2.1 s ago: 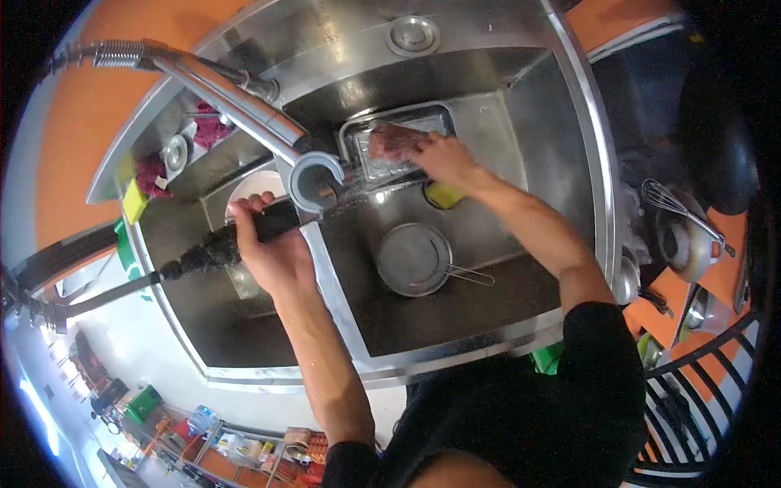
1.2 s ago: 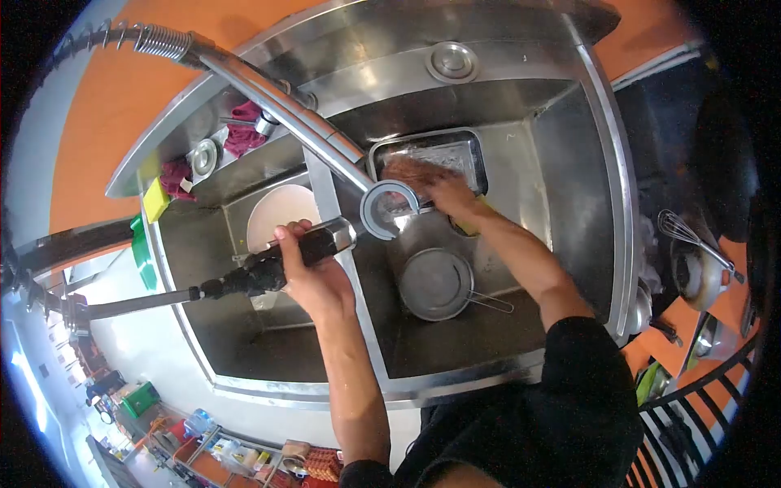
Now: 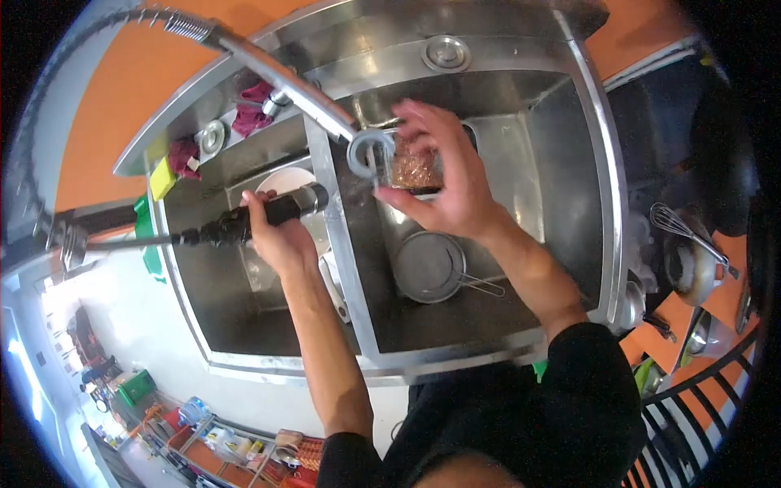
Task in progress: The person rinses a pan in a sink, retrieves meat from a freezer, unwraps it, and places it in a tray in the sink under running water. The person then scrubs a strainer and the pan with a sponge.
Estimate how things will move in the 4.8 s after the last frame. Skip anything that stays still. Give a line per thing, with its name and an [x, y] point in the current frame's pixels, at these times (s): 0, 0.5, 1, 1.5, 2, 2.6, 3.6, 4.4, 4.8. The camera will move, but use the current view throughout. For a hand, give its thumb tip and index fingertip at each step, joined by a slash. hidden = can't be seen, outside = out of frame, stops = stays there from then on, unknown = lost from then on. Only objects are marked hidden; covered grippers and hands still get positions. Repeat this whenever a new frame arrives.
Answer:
black spray nozzle: [259, 216] [232, 254] [208, 261] [216, 231] [213, 220] stops
metal mesh strainer: [428, 266] [428, 266] [428, 266] [428, 266] [428, 266] [424, 270] [264, 321] [242, 321] [242, 325]
yellow sponge: [466, 204] [466, 204] [466, 204] [466, 204] [466, 204] [466, 204] [466, 204] [419, 265] [414, 264]
slotted metal spatula: hidden hidden hidden [207, 267] [257, 257] [299, 249] [282, 229] stops
left hand: [243, 198]/[257, 194] [255, 231]/[248, 222] [236, 245]/[233, 243] [245, 248]/[239, 223] [305, 257]/[309, 237] [289, 279]/[292, 270] [245, 369]/[240, 360] [220, 354]/[223, 342] [218, 351]/[222, 340]
right hand: [386, 185]/[408, 109] [358, 141]/[336, 97] [385, 109]/[337, 91] [255, 241]/[250, 207] [418, 262]/[423, 249] [455, 278]/[459, 275] [384, 301]/[394, 297] [431, 272]/[426, 254] [425, 273]/[424, 256]

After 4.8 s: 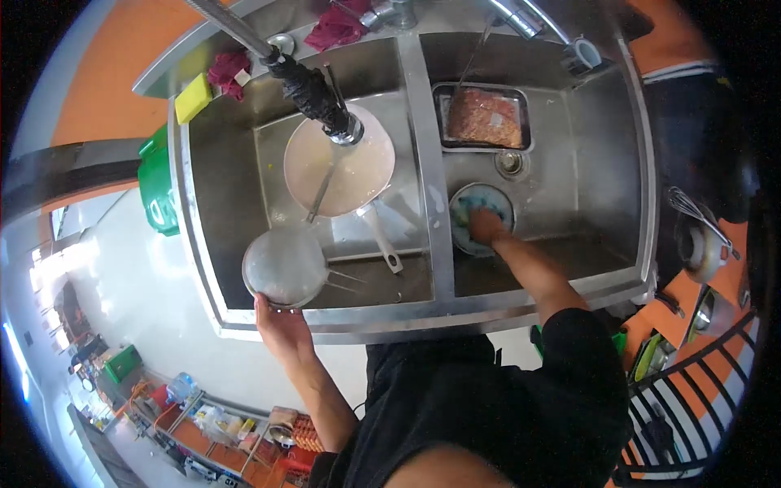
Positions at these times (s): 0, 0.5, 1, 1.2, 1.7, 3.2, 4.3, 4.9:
metal mesh strainer: [284, 267] [261, 257] [246, 244] [244, 243] [248, 239] [222, 277] [236, 256] [222, 249]
yellow sponge: [464, 217] [475, 231] [238, 245] [211, 259] [230, 241] [188, 269] [263, 246] [219, 305]
left hand: [259, 296]/[262, 282] [222, 279]/[232, 257] [221, 274]/[224, 251] [220, 268]/[223, 243] [218, 274]/[223, 247] [189, 301]/[194, 275] [194, 296]/[206, 273] [186, 290]/[194, 269]
right hand: [474, 227]/[473, 210] [473, 246]/[477, 218] [224, 254]/[221, 223] [212, 281]/[203, 255] [227, 261]/[225, 236] [184, 284]/[179, 258] [253, 266]/[254, 248] [223, 324]/[200, 322]

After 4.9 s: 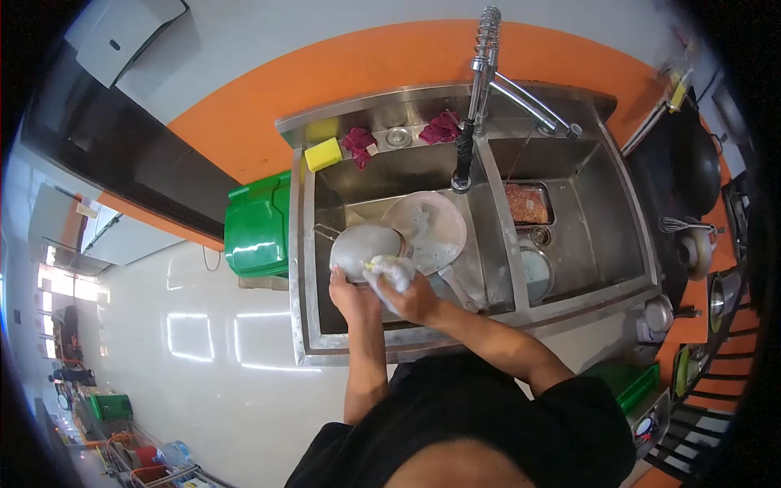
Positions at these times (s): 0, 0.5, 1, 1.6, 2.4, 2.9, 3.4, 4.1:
metal mesh strainer: [365, 251] [377, 249] [395, 255] [381, 255] [382, 275] [384, 267] [390, 273] [402, 270]
yellow sponge: [384, 268] [392, 218] [417, 191] [447, 199] [385, 266] [379, 276] [389, 238] [383, 257]
left hand: [335, 266]/[346, 253] [366, 261]/[371, 250] [409, 286]/[410, 275] [363, 270]/[354, 259] [366, 282]/[366, 269] [364, 282]/[378, 271] [386, 286]/[383, 272] [395, 294]/[395, 274]
right hand: [381, 286]/[370, 273] [386, 227]/[387, 203] [399, 176]/[409, 179] [463, 168]/[458, 181] [393, 279]/[377, 267] [391, 284]/[377, 276] [399, 249]/[396, 243] [385, 267]/[378, 260]

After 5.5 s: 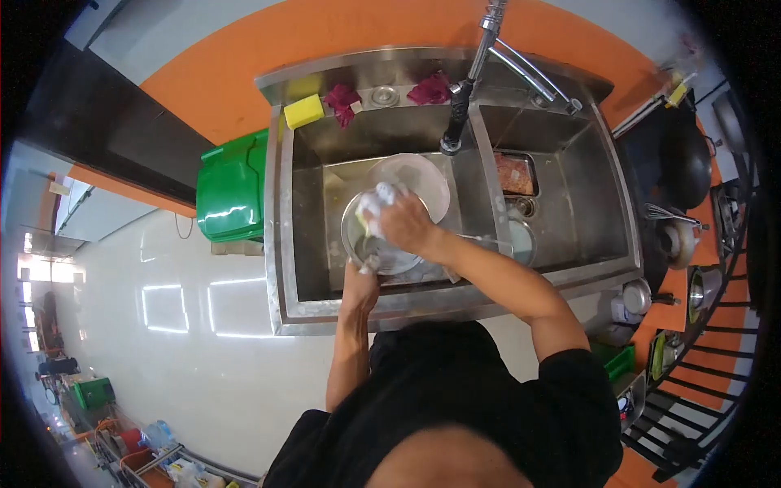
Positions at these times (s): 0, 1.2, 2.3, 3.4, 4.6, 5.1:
metal mesh strainer: [383, 234] [348, 208] [339, 226] stops
yellow sponge: [371, 213] [362, 237] [509, 258] [407, 214] [386, 194] [364, 197]
slotted metal spatula: hidden hidden hidden [399, 233] [360, 234] [362, 223]
left hand: [378, 255]/[378, 241] [335, 230]/[324, 214] [401, 213]/[404, 208] [408, 248]/[406, 247] [374, 221]/[365, 210] [387, 216]/[377, 208]
right hand: [373, 226]/[367, 220] [372, 246]/[369, 237] [495, 262]/[499, 263] [408, 223]/[409, 203] [376, 209]/[376, 186] [359, 208]/[356, 191]

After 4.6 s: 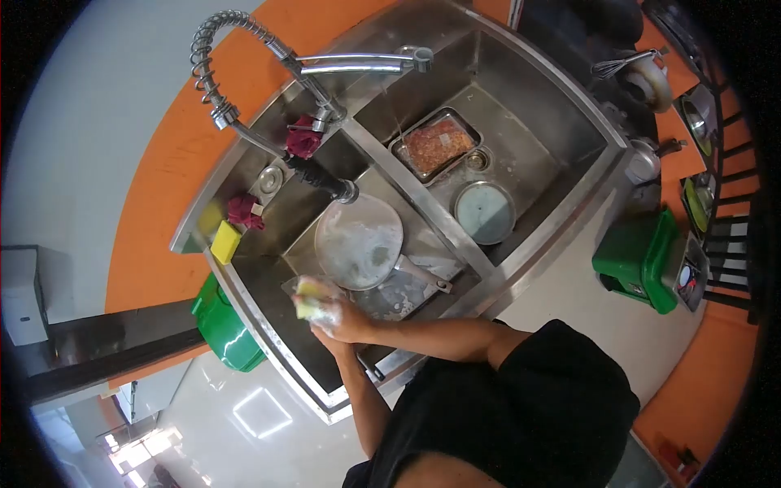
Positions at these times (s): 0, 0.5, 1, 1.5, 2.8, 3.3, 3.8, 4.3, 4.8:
yellow sponge: [312, 300] [302, 308] [302, 299] [276, 268] [294, 326] [323, 332] [432, 273] [425, 280] [438, 286]
slotted metal spatula: [330, 323] [312, 336] [304, 335] [288, 344] [237, 356] [244, 339] [319, 304] [284, 291] [284, 291]
left hand: [330, 310]/[317, 306] [327, 315]/[318, 310] [296, 315]/[315, 316] [307, 318]/[324, 322] [257, 327]/[276, 318] [243, 325]/[260, 315] [344, 306]/[346, 304] [340, 275]/[331, 271] [380, 242]/[375, 241]
right hand: [314, 317]/[298, 303] [305, 319]/[292, 310] [292, 305]/[291, 299] [280, 286]/[269, 275] [294, 337]/[287, 324] [317, 342]/[315, 332] [427, 274]/[429, 267] [414, 285]/[419, 277] [434, 294]/[438, 284]

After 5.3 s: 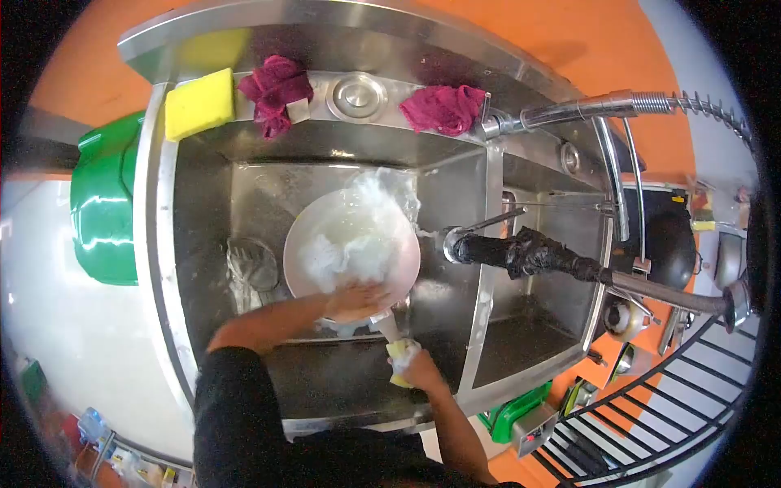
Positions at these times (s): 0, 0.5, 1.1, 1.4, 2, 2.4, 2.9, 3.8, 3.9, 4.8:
yellow sponge: [402, 362] [404, 363] [403, 363] [405, 363] [404, 363] [400, 365] [400, 365] [422, 388] [416, 402] [421, 473]
pale pink frying pan: [351, 254] [352, 257] [351, 259] [352, 259] [351, 258] [350, 260] [351, 260] [360, 316] [365, 330] [401, 362]
left hand: [375, 314]/[389, 297] [299, 224]/[303, 225] [297, 227]/[296, 221] [297, 229]/[299, 227] [296, 226]/[291, 229] [302, 218]/[301, 217] [368, 284]/[361, 271] [334, 318]/[332, 306] [335, 324]/[334, 313] [375, 342]/[369, 329]
right hand: [392, 355]/[400, 354] [394, 361]/[403, 347] [391, 361]/[400, 351] [394, 358]/[404, 348] [395, 356]/[403, 347] [387, 364]/[395, 351] [387, 365]/[397, 354] [417, 382]/[412, 384] [412, 396]/[405, 394] [418, 474]/[413, 466]

